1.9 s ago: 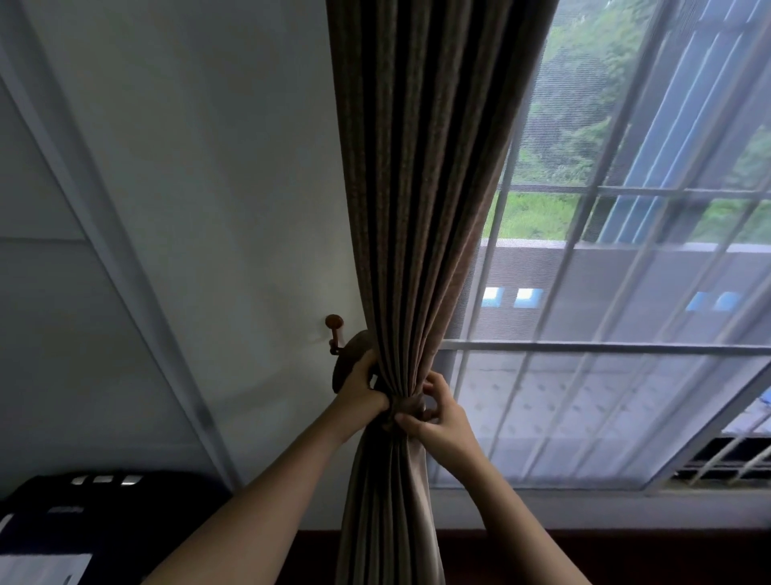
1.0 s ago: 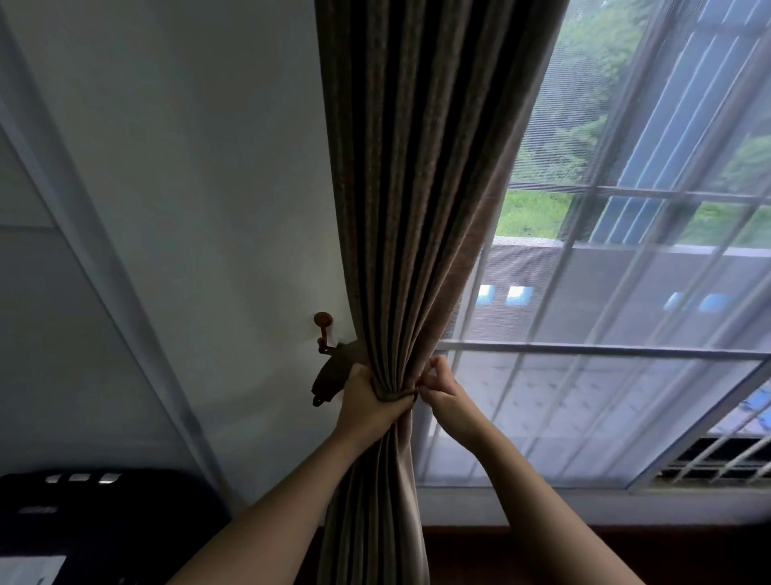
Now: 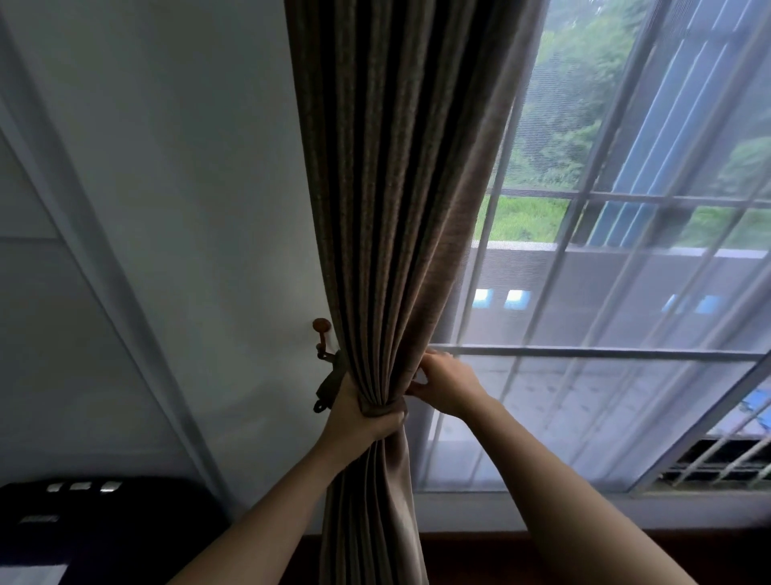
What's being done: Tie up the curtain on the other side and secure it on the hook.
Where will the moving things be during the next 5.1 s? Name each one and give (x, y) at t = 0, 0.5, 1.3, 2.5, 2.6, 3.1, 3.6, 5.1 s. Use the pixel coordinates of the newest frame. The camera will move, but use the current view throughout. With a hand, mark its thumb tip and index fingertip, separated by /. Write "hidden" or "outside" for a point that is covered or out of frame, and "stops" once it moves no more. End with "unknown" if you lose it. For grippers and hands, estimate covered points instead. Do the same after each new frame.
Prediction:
left hand: (402, 414)/(396, 393) (403, 417)/(385, 373) (361, 371)/(379, 371) (353, 352)/(359, 346) (352, 354)/(361, 354) (364, 376)/(365, 379) (387, 412)/(385, 425) (352, 414)/(343, 411)
right hand: (396, 386)/(401, 368) (414, 383)/(407, 373) (404, 377)/(442, 399) (430, 376)/(432, 367) (432, 386)/(436, 379) (419, 443)/(433, 446) (397, 475)/(408, 487) (394, 435)/(403, 367)

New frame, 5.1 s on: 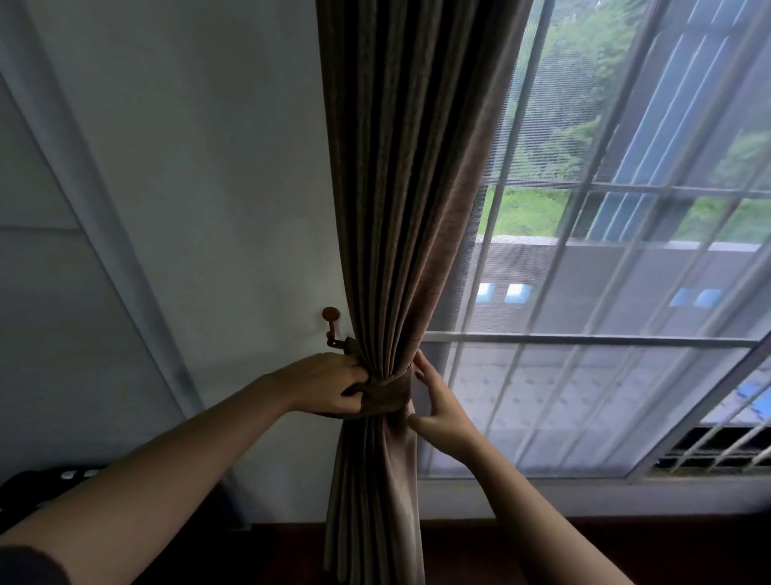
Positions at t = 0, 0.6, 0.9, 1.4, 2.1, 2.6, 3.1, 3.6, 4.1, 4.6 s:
brown pleated curtain: (398, 275) (395, 267) (390, 267) (393, 267) (396, 270) (401, 272) (395, 267) (379, 270) (363, 273) (376, 274)
brown fabric curtain tieback: (384, 396) (357, 377) (366, 370) (349, 367) (350, 363) (352, 361) (361, 369) stops
left hand: (364, 395)/(354, 394) (320, 373)/(322, 369) (321, 337)/(306, 333) (329, 345)/(328, 342) (334, 346)/(335, 348) (323, 347)/(330, 336) (342, 397)/(355, 379) (335, 405)/(349, 376) (325, 407)/(341, 383) (337, 413)/(331, 417)
right hand: (404, 416)/(411, 352) (372, 387)/(406, 332) (378, 396)/(419, 348) (355, 358)/(393, 319) (357, 357)/(389, 326) (358, 359)/(389, 325) (379, 406)/(385, 353) (359, 415)/(363, 373) (359, 405)/(348, 392) (366, 416)/(372, 404)

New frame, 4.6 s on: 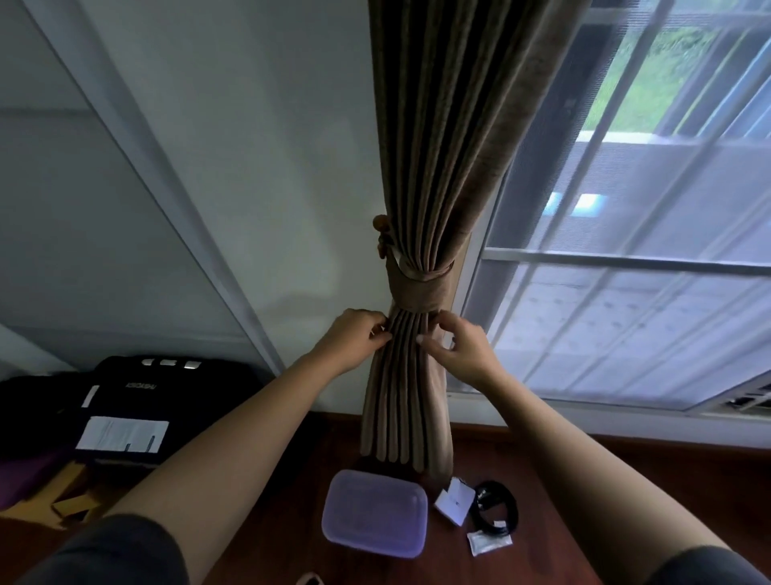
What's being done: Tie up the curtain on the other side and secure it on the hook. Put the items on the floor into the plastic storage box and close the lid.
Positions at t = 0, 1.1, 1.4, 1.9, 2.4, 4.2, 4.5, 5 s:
brown pleated curtain: (441, 175) (425, 151) (454, 506) stops
translucent purple storage box: (375, 515) (375, 515) (375, 515) (375, 515) (375, 515) outside outside outside
translucent purple box lid: (375, 513) (375, 513) (375, 513) (375, 513) (375, 513) outside outside outside
left hand: (390, 334)/(383, 336) (391, 348)/(384, 347) (380, 425)/(365, 406) (387, 537)/(368, 507) (388, 567)/(370, 544) (427, 543)/(423, 534) (471, 563)/(466, 554) (461, 551)/(450, 534)
right hand: (421, 338)/(428, 326) (440, 358)/(436, 359) (429, 427)/(432, 399) (438, 563)/(453, 521) (430, 574)/(444, 543) outside/(517, 575) outside outside/(554, 569)

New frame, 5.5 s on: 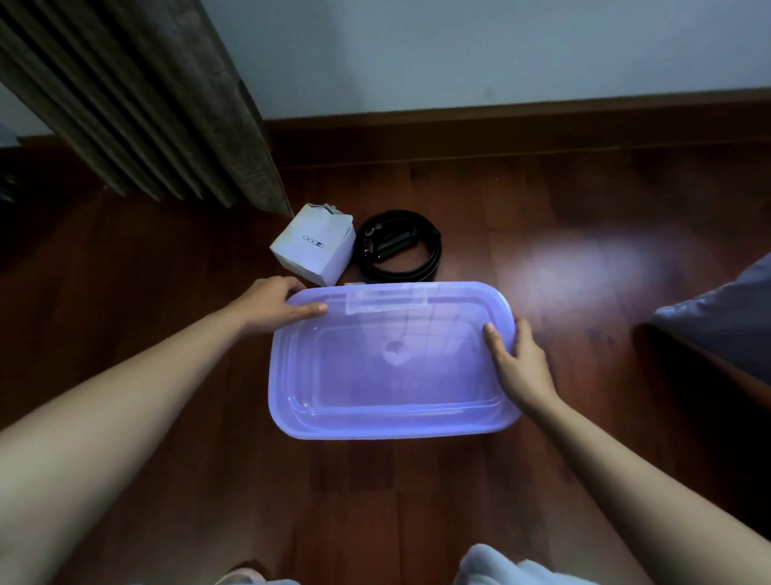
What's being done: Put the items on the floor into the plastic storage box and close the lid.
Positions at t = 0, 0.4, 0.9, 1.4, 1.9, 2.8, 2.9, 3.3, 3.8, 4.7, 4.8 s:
translucent purple box lid: (394, 356) (394, 355) (398, 340) (583, 267) (589, 326) (577, 332) stops
small white cardboard box: (313, 244) (313, 244) (313, 244) (313, 244) (313, 244) (313, 244) (313, 244) (315, 244) (306, 236) (385, 351) (383, 349)
left hand: (326, 305)/(306, 301) (329, 297)/(306, 291) (325, 277)/(305, 271) (385, 314)/(365, 273) (385, 323)/(367, 277) (380, 321)/(364, 277) (378, 309)/(363, 269) (328, 274)/(303, 249) (304, 249)/(280, 231) (380, 409)/(409, 345) (377, 401)/(414, 339)
right hand: (488, 324)/(502, 318) (491, 325)/(503, 316) (505, 309)/(524, 286) (662, 335)/(689, 340) (634, 392)/(657, 420) (490, 350)/(510, 297) (502, 353)/(513, 296) stops

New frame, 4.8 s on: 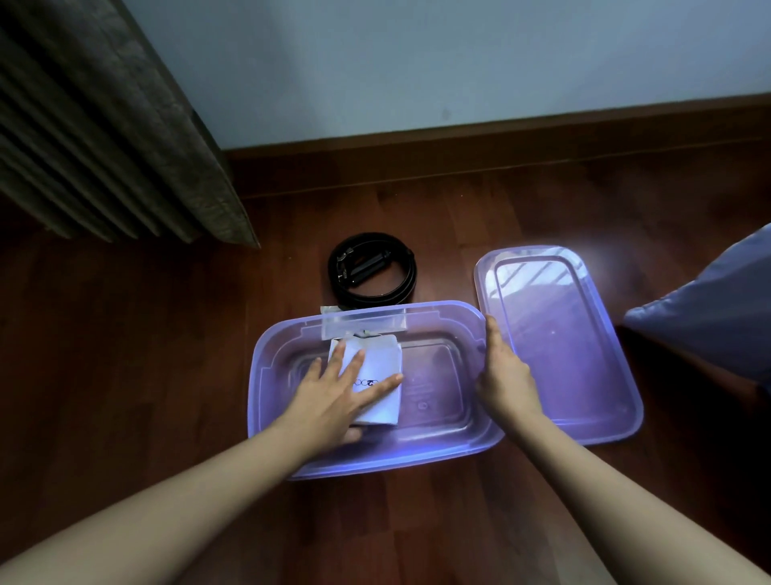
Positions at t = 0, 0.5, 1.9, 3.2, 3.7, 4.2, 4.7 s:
small white cardboard box: (366, 380) (322, 371) (324, 360) stops
coiled black belt: (372, 271) (372, 271) (366, 225) (420, 380) stops
small black rectangular case: (370, 265) (370, 265) (370, 265) (370, 265) (375, 261) (408, 251) (435, 389)
left hand: (364, 435)/(398, 366) (352, 409)/(349, 349) (341, 233)/(339, 242) (394, 356)/(407, 327) (364, 275)/(357, 261) (397, 262)/(393, 263) (425, 374)/(418, 366)
right hand: (492, 368)/(491, 311) (490, 373)/(487, 313) (494, 370)/(491, 313) (461, 363)/(491, 313) (463, 363)/(492, 314) (480, 344)/(489, 312) (488, 351)/(487, 315)

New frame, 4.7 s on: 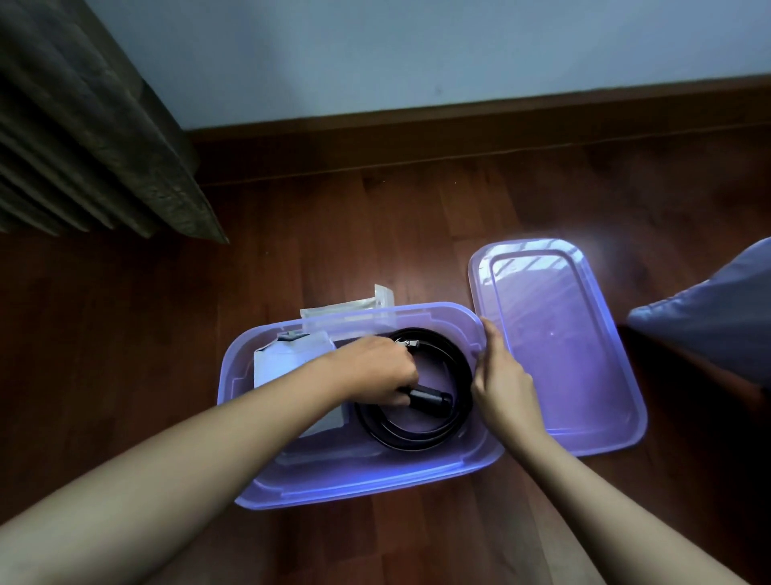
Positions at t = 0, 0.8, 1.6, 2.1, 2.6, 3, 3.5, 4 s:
translucent purple box lid: (557, 343) (557, 343) (557, 343) (557, 343) (557, 343) (552, 344) (554, 327) (419, 275)
flat white and clear plastic packet: (348, 314) (358, 296) (421, 355) (406, 345) stops
left hand: (413, 385)/(406, 374) (336, 292)/(339, 288) (389, 376)/(405, 369) (377, 364)/(357, 310) (361, 389)/(328, 337) (365, 375)/(339, 322) (364, 378)/(350, 336) (292, 283)/(315, 290)
right hand: (482, 358)/(481, 317) (483, 359)/(480, 317) (479, 354)/(482, 316) (470, 375)/(445, 326) (454, 359)/(453, 323) (596, 405)/(618, 442) (598, 405)/(607, 442) (529, 337)/(507, 325)

